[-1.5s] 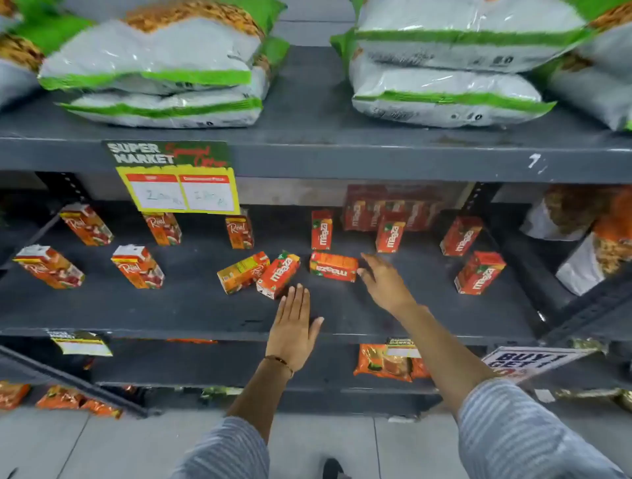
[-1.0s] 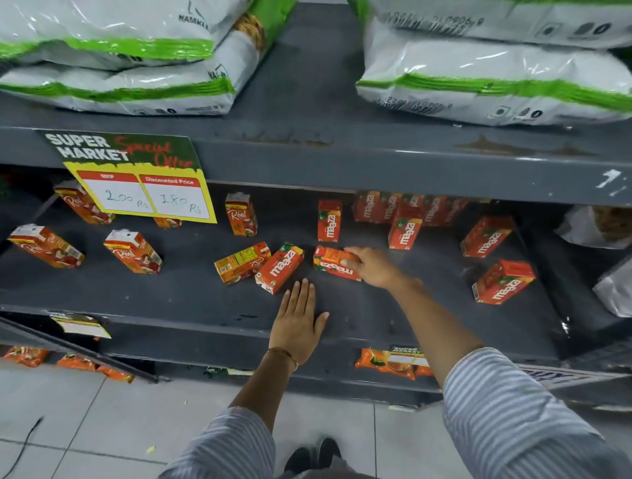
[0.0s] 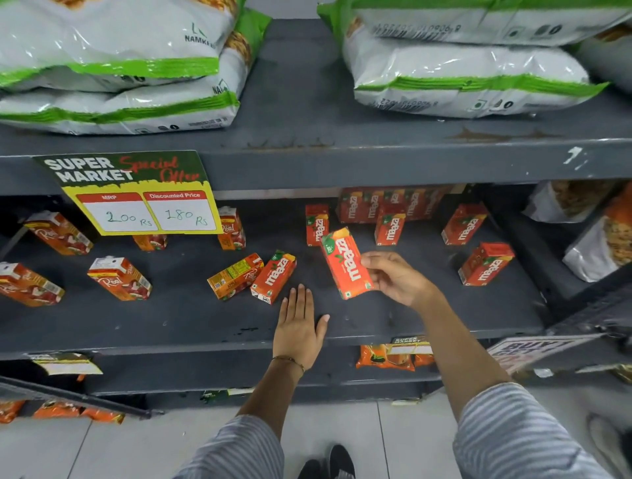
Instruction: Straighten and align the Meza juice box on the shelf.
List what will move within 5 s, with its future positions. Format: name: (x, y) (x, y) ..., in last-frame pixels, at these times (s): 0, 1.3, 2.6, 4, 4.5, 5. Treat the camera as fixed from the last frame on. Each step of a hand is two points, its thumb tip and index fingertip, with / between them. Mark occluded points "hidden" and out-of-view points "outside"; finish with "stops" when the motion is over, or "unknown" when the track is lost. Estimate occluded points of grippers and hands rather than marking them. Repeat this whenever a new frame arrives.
red Maaza juice box: (348, 264) (412, 268) stops
red Maaza juice box: (274, 277) (274, 277) (272, 278) (272, 257) (272, 260) (307, 271)
left hand: (324, 314)/(306, 289) (326, 314)/(306, 288) (216, 340)/(208, 311) (230, 329)/(212, 305) stops
right hand: (355, 261)/(351, 265) (415, 271)/(412, 259) (266, 277)/(280, 293) (282, 260)/(281, 256) (288, 264)/(279, 247) (318, 282)/(321, 267)

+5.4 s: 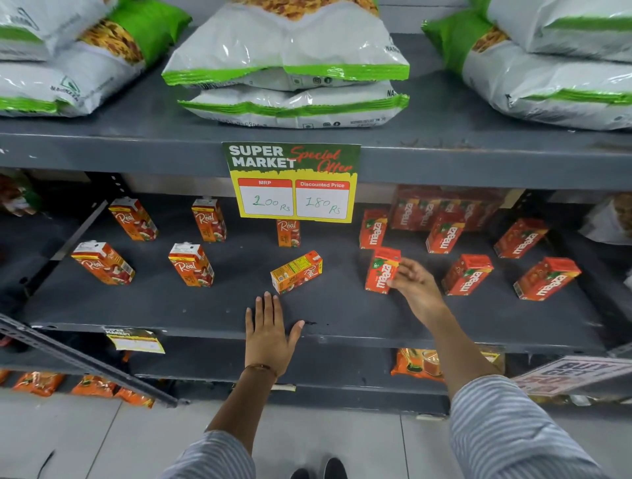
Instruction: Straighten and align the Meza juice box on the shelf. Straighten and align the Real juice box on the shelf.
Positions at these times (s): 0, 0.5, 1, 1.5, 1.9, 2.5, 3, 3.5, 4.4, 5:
orange Real juice box: (296, 272) (296, 272) (296, 272) (300, 267) (300, 274) (297, 281) (286, 286) (246, 263) (289, 268) (289, 268)
left hand: (300, 320)/(273, 295) (298, 319)/(273, 297) (243, 322)/(230, 292) (239, 327)/(226, 293) (238, 325)/(228, 299) (235, 328)/(228, 294) (241, 327)/(228, 294) (240, 328)/(227, 294) (239, 328)/(228, 294) (215, 311)/(194, 293)
right hand: (387, 285)/(390, 263) (393, 298)/(399, 281) (322, 292)/(328, 305) (272, 266)/(298, 278) (298, 299)/(314, 283) (300, 283)/(313, 284) (284, 287)/(289, 288) (253, 284)/(249, 259) (287, 286)/(290, 266) (266, 291)/(288, 275)

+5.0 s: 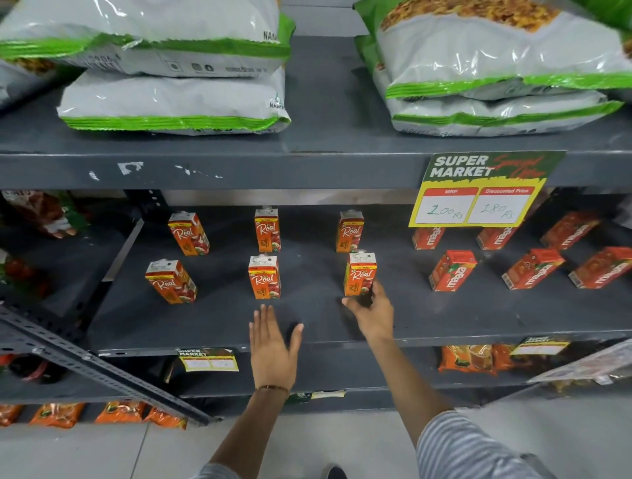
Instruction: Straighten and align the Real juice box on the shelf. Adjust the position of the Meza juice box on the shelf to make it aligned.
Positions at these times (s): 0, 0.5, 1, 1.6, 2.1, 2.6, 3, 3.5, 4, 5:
red Maaza juice box: (452, 271) (452, 271) (452, 271) (452, 271) (452, 271) (452, 271) (452, 271) (452, 271) (452, 271) (467, 269)
left hand: (299, 323)/(267, 306) (287, 292)/(249, 285) (284, 290)/(255, 294) (284, 290)/(256, 294) (257, 307)/(228, 296) (197, 293)/(157, 298) (196, 291)/(168, 298) (206, 303)/(163, 306) (352, 340)/(332, 320) (469, 290)/(433, 284)
right hand: (342, 298)/(359, 281) (338, 291)/(359, 285) (337, 286)/(359, 283) (338, 286)/(360, 283) (339, 293)/(361, 287) (340, 294)/(357, 288) (340, 294)/(357, 288) (343, 298)/(361, 286) (450, 326)/(469, 315) (524, 289)/(530, 272)

